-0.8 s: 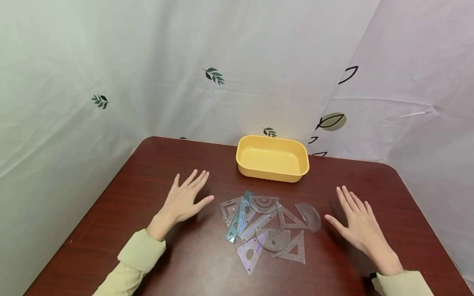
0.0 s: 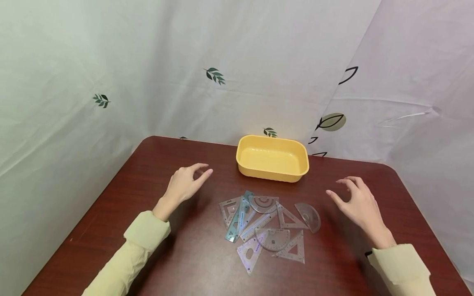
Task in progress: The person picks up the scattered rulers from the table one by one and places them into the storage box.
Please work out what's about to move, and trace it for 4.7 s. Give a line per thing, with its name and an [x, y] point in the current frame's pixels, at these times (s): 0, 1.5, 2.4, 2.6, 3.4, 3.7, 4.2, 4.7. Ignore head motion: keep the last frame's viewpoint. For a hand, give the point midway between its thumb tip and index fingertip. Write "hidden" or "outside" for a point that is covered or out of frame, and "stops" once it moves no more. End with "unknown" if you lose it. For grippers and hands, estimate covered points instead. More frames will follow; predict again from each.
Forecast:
left hand: [206, 169] [224, 142] [232, 144] [232, 143] [237, 146] [237, 146] [236, 147] [235, 151]
right hand: [333, 190] [318, 160] [310, 157] [309, 157] [305, 156] [305, 156] [305, 158] [305, 162]

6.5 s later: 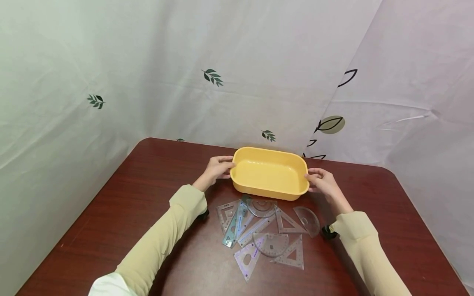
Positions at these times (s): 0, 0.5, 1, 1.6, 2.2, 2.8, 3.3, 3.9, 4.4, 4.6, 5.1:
right hand: [305, 173] [305, 173] [305, 173] [312, 181] [313, 204] [311, 215] [309, 218] [309, 222] [309, 223] [310, 222] [312, 214]

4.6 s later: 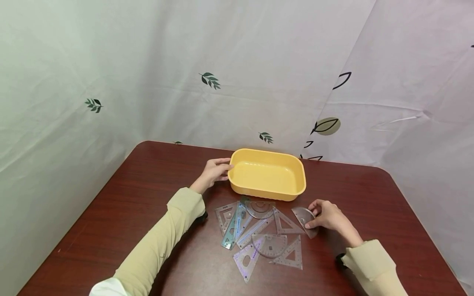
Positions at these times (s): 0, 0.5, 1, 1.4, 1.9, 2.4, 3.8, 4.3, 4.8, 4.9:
clear plastic protractor: [307, 220] [308, 219] [314, 212] [315, 208] [319, 205] [318, 200] [293, 183] [284, 179] [275, 177] [273, 177]
right hand: [308, 222] [310, 214] [316, 207] [317, 203] [321, 199] [320, 193] [296, 177] [286, 173] [280, 171] [279, 172]

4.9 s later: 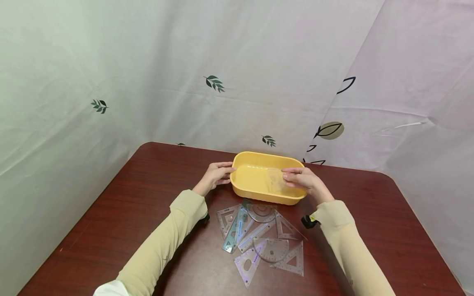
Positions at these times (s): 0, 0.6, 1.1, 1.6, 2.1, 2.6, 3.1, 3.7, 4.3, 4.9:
right hand: [281, 175] [276, 178] [274, 180] [273, 182] [272, 185] [272, 185] [272, 183] [274, 175] [284, 174] [289, 182]

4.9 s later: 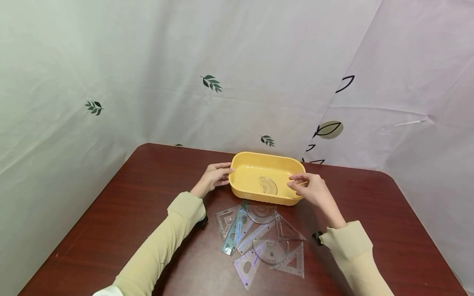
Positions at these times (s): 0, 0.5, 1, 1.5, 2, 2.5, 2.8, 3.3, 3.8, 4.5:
right hand: [288, 183] [289, 193] [288, 204] [285, 215] [283, 223] [284, 230] stops

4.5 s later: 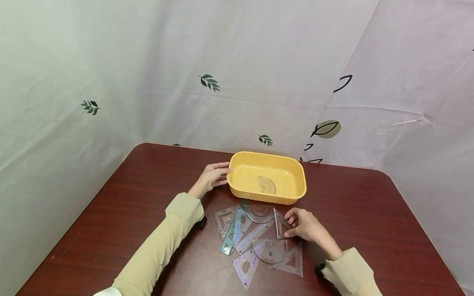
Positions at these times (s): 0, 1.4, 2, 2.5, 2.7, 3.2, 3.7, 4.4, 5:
clear triangular set square: [284, 228] [285, 225] [285, 217] [283, 209] [282, 205] [279, 197] [273, 192] [270, 186] [269, 185]
right hand: [284, 232] [286, 222] [284, 212] [283, 203] [283, 200] [281, 192] [274, 187] [271, 182] [270, 181]

